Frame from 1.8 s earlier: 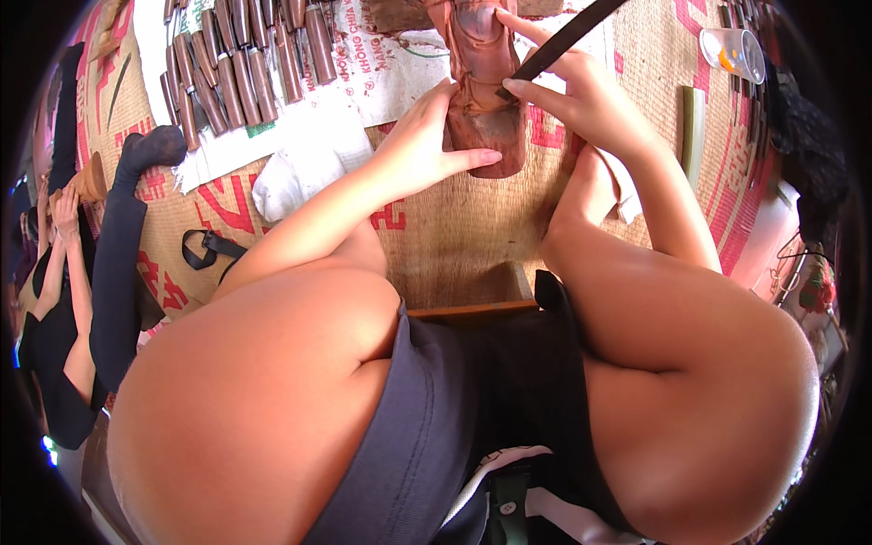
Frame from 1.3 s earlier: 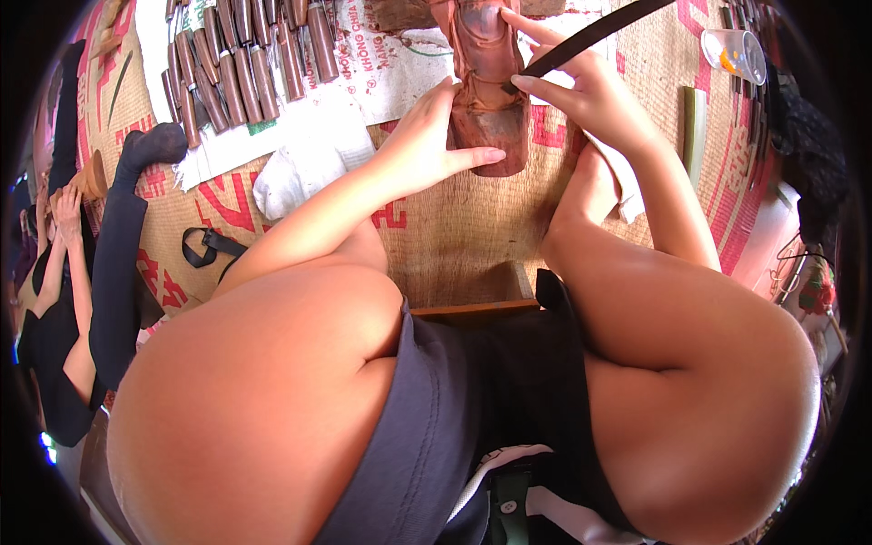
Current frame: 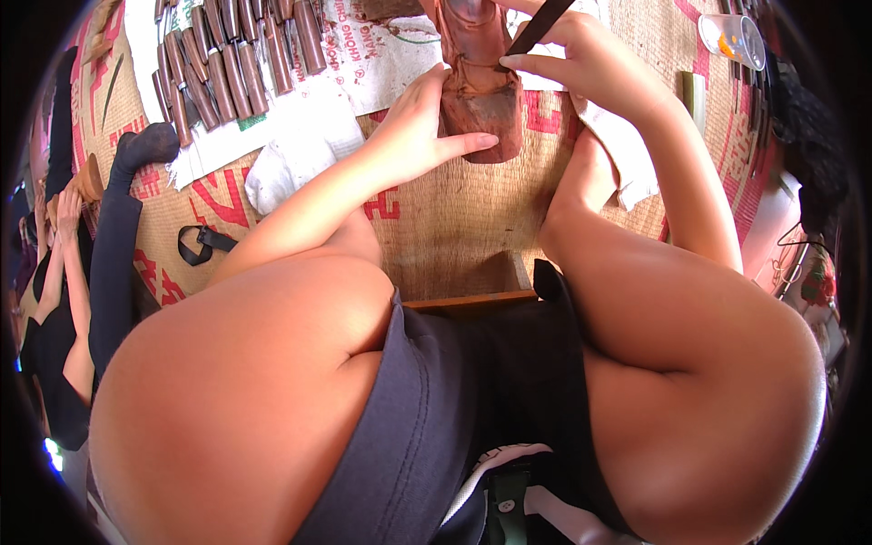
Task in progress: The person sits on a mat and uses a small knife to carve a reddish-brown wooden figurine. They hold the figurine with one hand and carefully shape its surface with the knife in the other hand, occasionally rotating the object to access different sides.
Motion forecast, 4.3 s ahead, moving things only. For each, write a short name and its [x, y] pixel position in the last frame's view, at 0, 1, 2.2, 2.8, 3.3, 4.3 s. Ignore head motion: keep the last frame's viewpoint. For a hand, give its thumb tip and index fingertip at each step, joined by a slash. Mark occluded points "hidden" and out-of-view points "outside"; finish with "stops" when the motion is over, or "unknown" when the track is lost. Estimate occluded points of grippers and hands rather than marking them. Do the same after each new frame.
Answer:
flat dark metal carving knife: [548, 16] [548, 25] [326, 12] outside outside outside
left hand: [489, 145]/[440, 67] [494, 144]/[446, 66] [366, 14]/[388, 19] [494, 39]/[493, 40] [497, 42]/[499, 43] [505, 37]/[505, 30]
right hand: [522, 68]/[513, 51] [521, 76]/[518, 59] [543, 172]/[561, 180] [498, 148]/[510, 96] [497, 148]/[509, 98] unknown

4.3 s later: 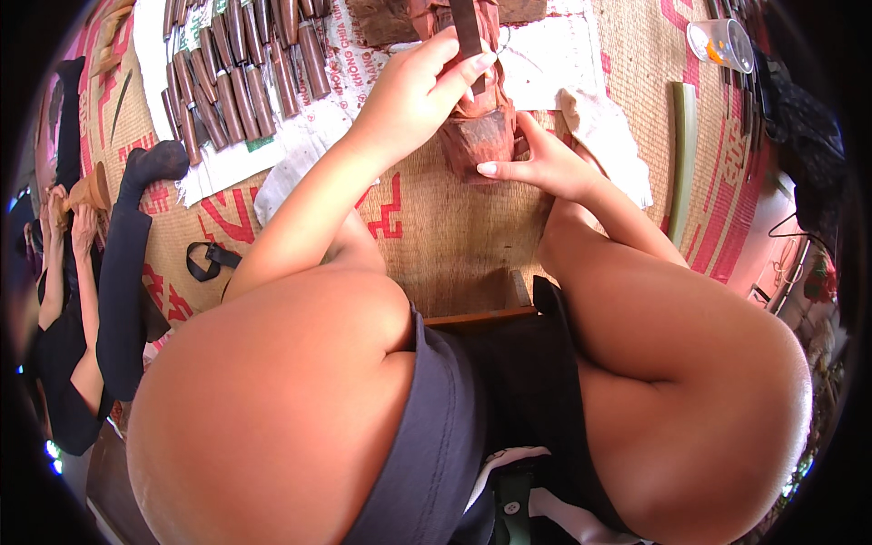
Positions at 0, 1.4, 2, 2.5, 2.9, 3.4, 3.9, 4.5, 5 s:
flat dark metal carving knife: [466, 25] [458, 56] [458, 58] [453, 68] [447, 68] [461, 65] [468, 45] [483, 33] [480, 29]
left hand: [487, 64]/[487, 56] [479, 86]/[479, 87] [477, 96]/[480, 87] [471, 107]/[466, 94] [473, 97]/[473, 84] [484, 96]/[464, 92] [484, 97]/[455, 97] [485, 84]/[479, 64] [500, 86]/[485, 78]

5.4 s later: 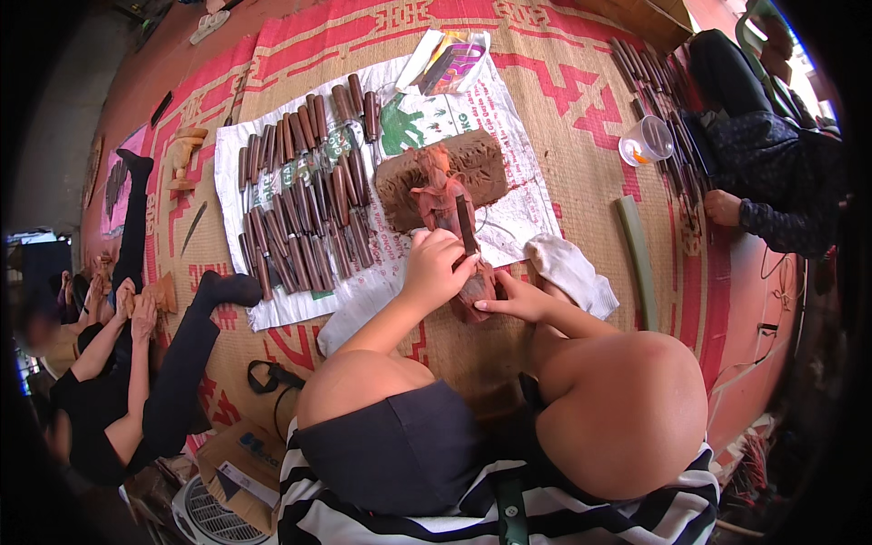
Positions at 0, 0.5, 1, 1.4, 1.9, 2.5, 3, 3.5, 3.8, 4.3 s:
flat dark metal carving knife: [467, 230] [455, 224] [453, 229] [448, 231] [435, 234] [434, 242] [438, 234] [440, 225] [451, 223] [468, 223]
left hand: [475, 259]/[468, 256] [468, 257]/[459, 257] [467, 256]/[458, 255] [461, 261]/[457, 256] [457, 261]/[455, 255] [458, 264]/[457, 260] [463, 263]/[460, 258] [469, 259]/[464, 254] [474, 264]/[466, 260] [474, 255]/[463, 254]

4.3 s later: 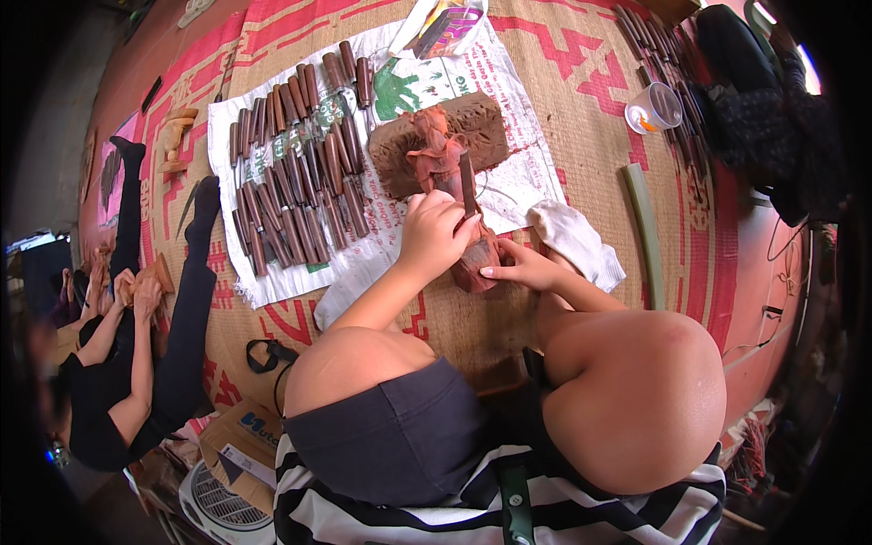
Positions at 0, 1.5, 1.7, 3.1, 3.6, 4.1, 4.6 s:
flat dark metal carving knife: [469, 188] [445, 204] [432, 205] stops
left hand: [475, 221]/[463, 220] [469, 222]/[453, 225] [474, 223]/[467, 222] [451, 223]/[445, 222] [452, 226]/[446, 223] [457, 220]/[453, 215] [458, 224]/[453, 221]

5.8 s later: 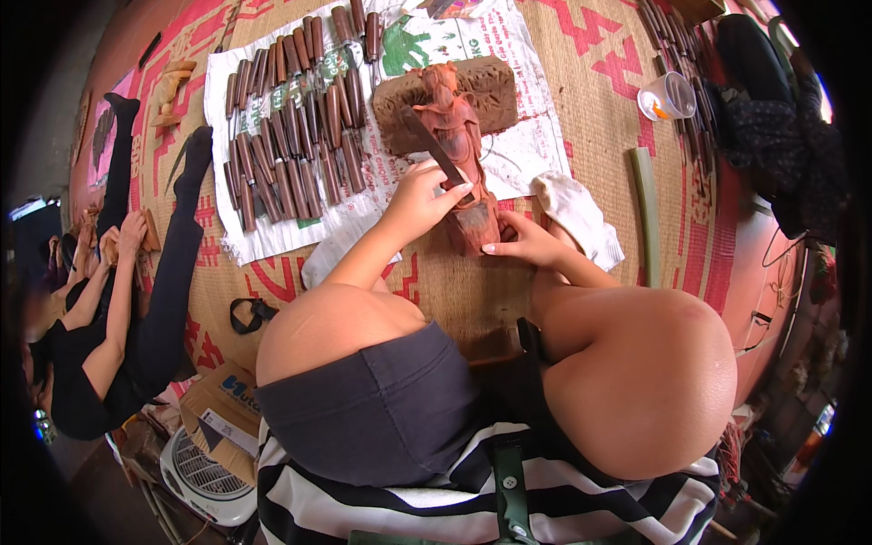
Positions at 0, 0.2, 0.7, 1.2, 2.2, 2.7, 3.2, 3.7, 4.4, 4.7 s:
flat dark metal carving knife: [436, 151] [433, 154] [431, 154] [405, 145] [399, 159] [394, 158] [402, 157] [425, 160] stops
left hand: [465, 187]/[459, 184] [463, 187]/[458, 182] [460, 188]/[458, 183] [450, 180]/[452, 179] [443, 185]/[443, 180] [441, 184]/[443, 181] [448, 185]/[447, 188] [455, 193]/[449, 194] [455, 186]/[447, 189] [460, 184]/[454, 189]

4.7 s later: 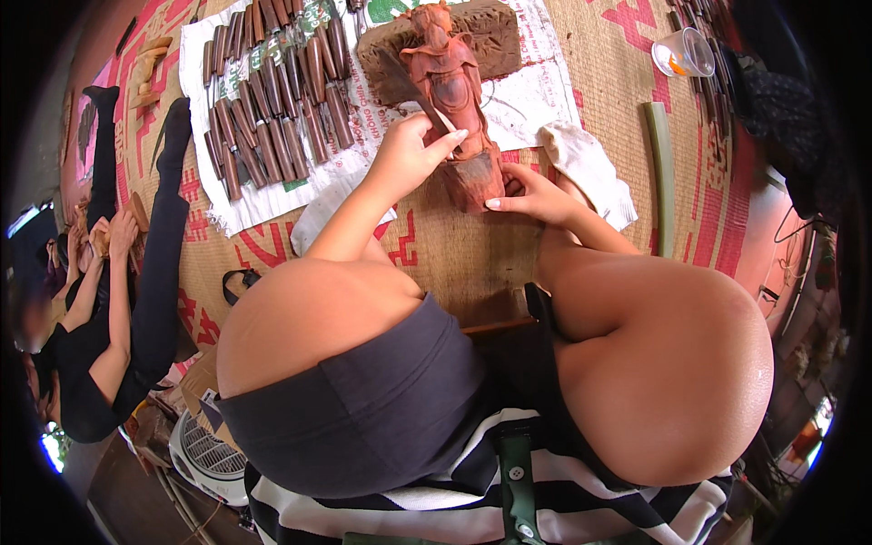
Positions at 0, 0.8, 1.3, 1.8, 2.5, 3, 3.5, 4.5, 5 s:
flat dark metal carving knife: [425, 104] [415, 97] [419, 99] [438, 91] [457, 82] [460, 75] [458, 78] [467, 78] [454, 82]
left hand: [460, 133]/[452, 138] [458, 130]/[452, 135] [463, 130]/[464, 132] [473, 128]/[470, 132] [480, 128]/[473, 125] [483, 116]/[466, 121] [485, 120]/[464, 131] [486, 117]/[474, 118] [482, 119]/[468, 127]

